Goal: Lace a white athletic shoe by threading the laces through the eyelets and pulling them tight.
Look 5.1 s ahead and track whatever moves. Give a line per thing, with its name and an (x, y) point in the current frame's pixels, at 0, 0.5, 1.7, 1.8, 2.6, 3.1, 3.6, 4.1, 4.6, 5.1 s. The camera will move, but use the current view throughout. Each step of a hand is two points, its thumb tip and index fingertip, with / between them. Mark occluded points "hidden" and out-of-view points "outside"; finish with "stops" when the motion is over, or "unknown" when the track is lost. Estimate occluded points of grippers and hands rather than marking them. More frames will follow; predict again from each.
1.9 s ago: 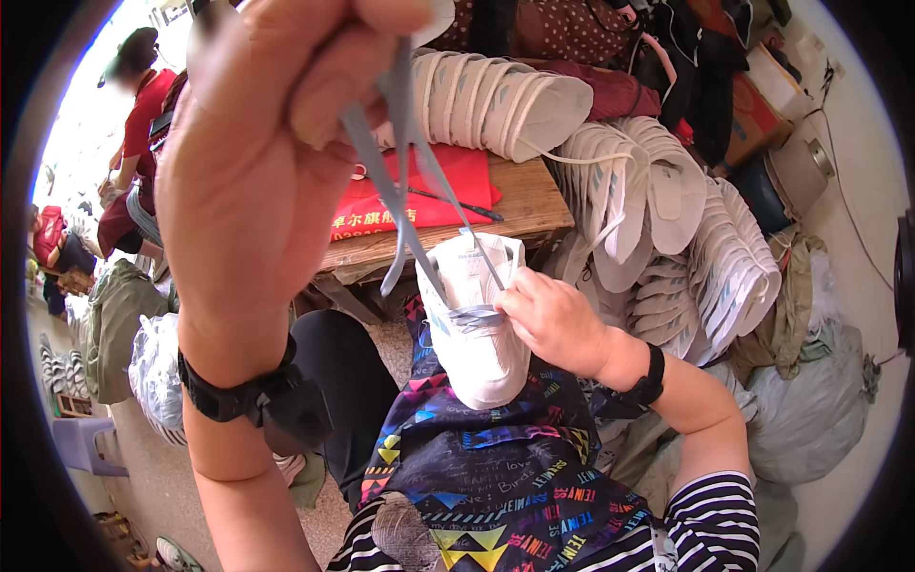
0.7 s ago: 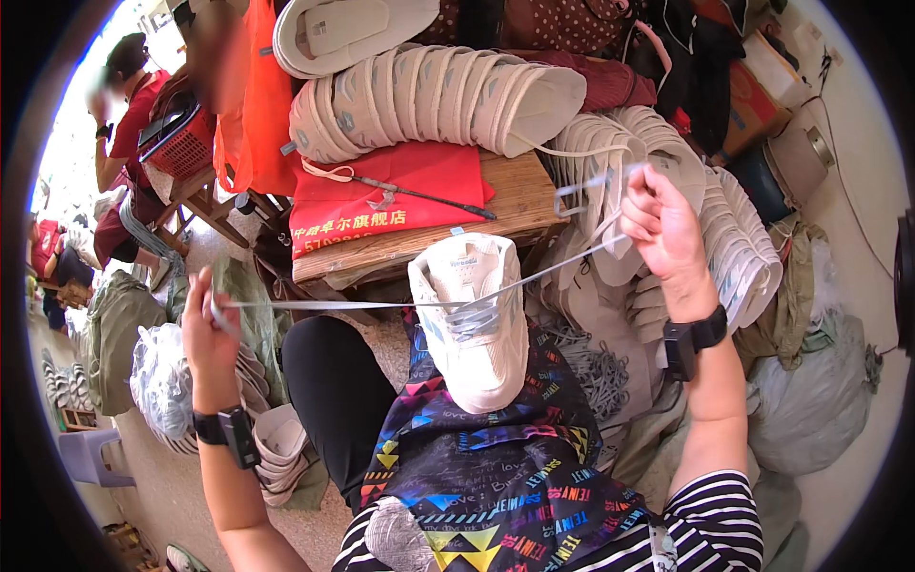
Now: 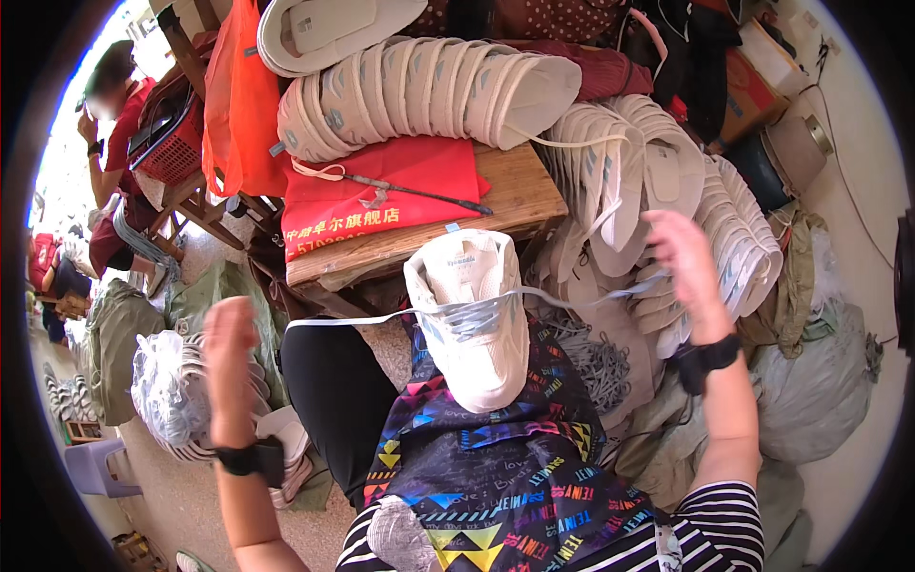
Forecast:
light blue-grey shoelace: (469, 310) (468, 318) (483, 306) (486, 303) (469, 319) (486, 315) (484, 311) (484, 290) (461, 320) (470, 312)
left hand: (236, 306)/(247, 303) (411, 359)/(410, 340) (173, 357)/(174, 343) (178, 369)/(179, 356) (431, 322)/(433, 327) (445, 316)/(442, 316) (446, 311)/(436, 302) (491, 360)/(490, 354) (479, 374)/(491, 364) (434, 332)/(431, 326)
right hand: (661, 226)/(649, 213) (514, 299)/(517, 296) (479, 251)/(484, 262) (474, 275)/(476, 274) (484, 293)/(484, 284) (487, 290)/(485, 282) (492, 286)/(488, 273) (494, 294)/(489, 282) (474, 298)/(464, 286) (386, 210)/(382, 199)

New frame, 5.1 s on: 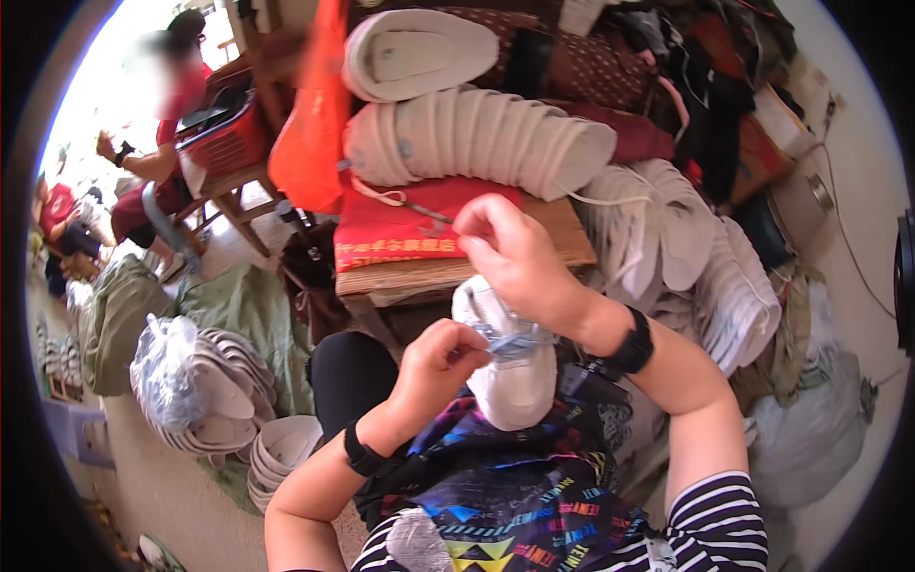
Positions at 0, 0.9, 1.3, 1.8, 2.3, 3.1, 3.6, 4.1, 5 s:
left hand: (480, 355)/(479, 348) (496, 329)/(500, 320) (504, 326)/(511, 314) (501, 328)/(503, 323) (472, 339)/(474, 332) (458, 338)/(461, 330) (487, 346)/(476, 340) (500, 318)/(492, 313) (293, 275)/(283, 288)
right hand: (468, 238)/(466, 228) (534, 345)/(533, 328) (539, 326)/(542, 312) (531, 335)/(540, 318) (576, 301)/(582, 298) (744, 221)/(747, 222) (799, 236)/(797, 236) (529, 354)/(541, 335) (554, 339)/(551, 333)

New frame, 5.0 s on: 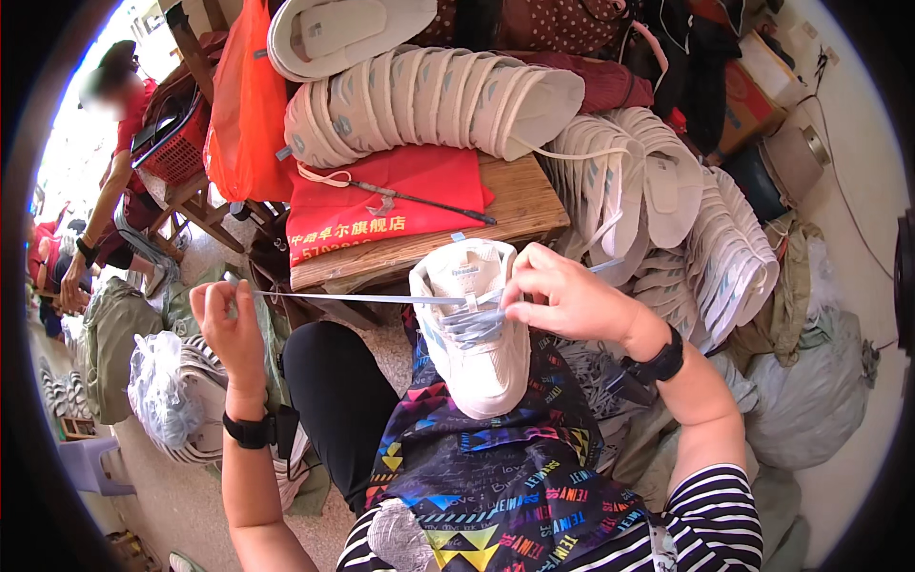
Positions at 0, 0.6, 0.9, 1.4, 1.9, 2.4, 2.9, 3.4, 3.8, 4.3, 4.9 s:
left hand: (240, 282)/(234, 296) (445, 320)/(440, 313) (445, 323)/(446, 319) (447, 325)/(447, 309) (452, 316)/(448, 312) (446, 325)/(445, 312) (438, 328)/(443, 313) (451, 323)/(448, 321) (461, 306)/(442, 321) (431, 317)/(418, 300) (432, 317)/(428, 299)
right hand: (515, 315)/(513, 307) (495, 301)/(500, 288) (494, 312)/(498, 294) (500, 312)/(502, 289) (493, 310)/(490, 297) (527, 257)/(538, 247) (499, 302)/(498, 289) (494, 307)/(491, 290) (501, 299)/(514, 301) (502, 293)/(509, 290) (494, 300)/(497, 297)

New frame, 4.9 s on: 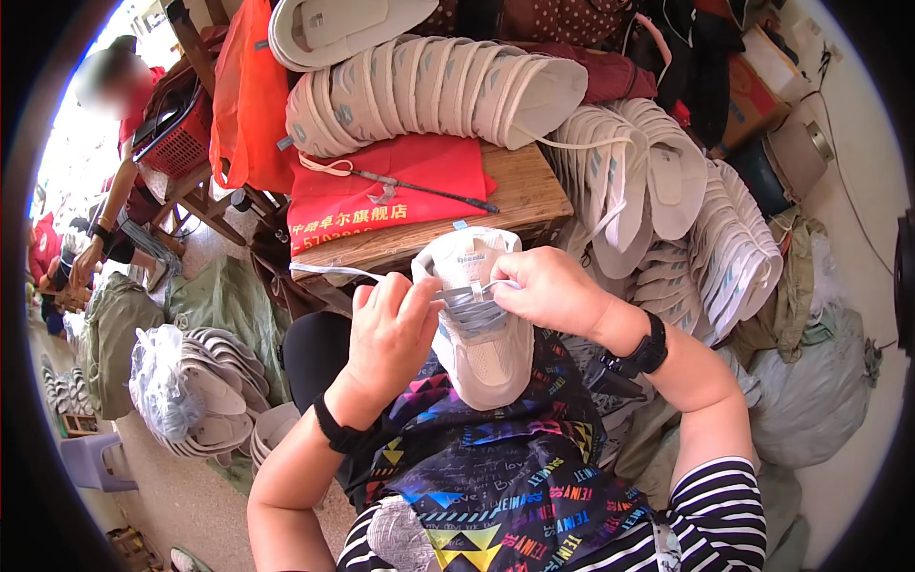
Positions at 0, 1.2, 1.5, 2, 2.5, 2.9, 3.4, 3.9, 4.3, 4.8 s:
left hand: (435, 306)/(431, 287) (247, 314)/(249, 311) (233, 317)/(234, 303) (323, 300)/(326, 282) (425, 304)/(420, 293) (434, 309)/(421, 301) (436, 301)/(435, 276) (459, 298)/(452, 292) (493, 220)/(509, 232) (384, 207)/(410, 205)
right hand: (497, 289)/(500, 286) (606, 258)/(601, 265) (690, 243)/(686, 235) (603, 267)/(600, 252) (514, 281)/(512, 296) (515, 286)/(519, 268) (515, 287)/(499, 263) (510, 284)/(518, 275) (493, 193)/(494, 204) (491, 201)/(471, 211)

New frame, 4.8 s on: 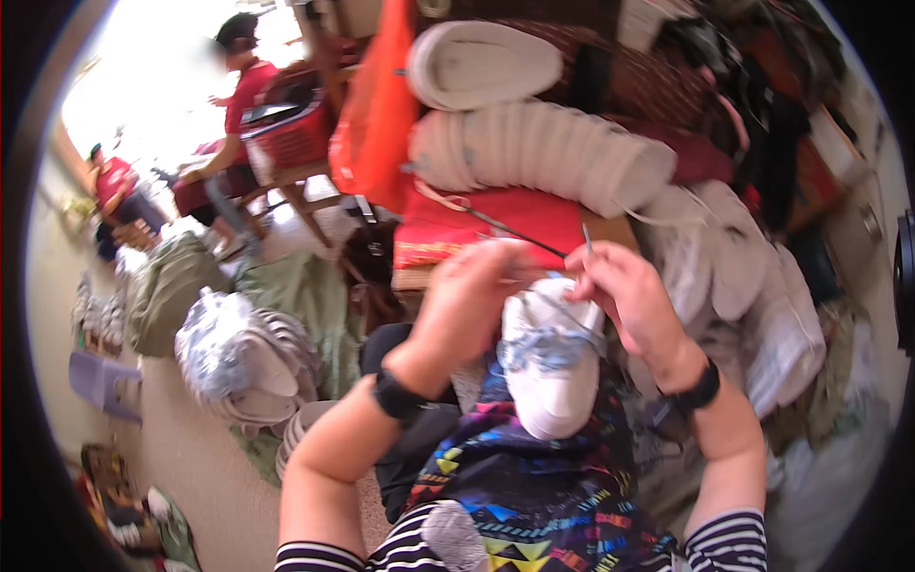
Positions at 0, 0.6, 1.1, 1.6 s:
left hand: (504, 245)/(524, 248) (301, 236)/(310, 221) (355, 251)/(366, 238) (285, 260)/(289, 241)
right hand: (591, 259)/(572, 264) (766, 226)/(756, 222) (602, 338)/(597, 324) (605, 341)/(612, 338)

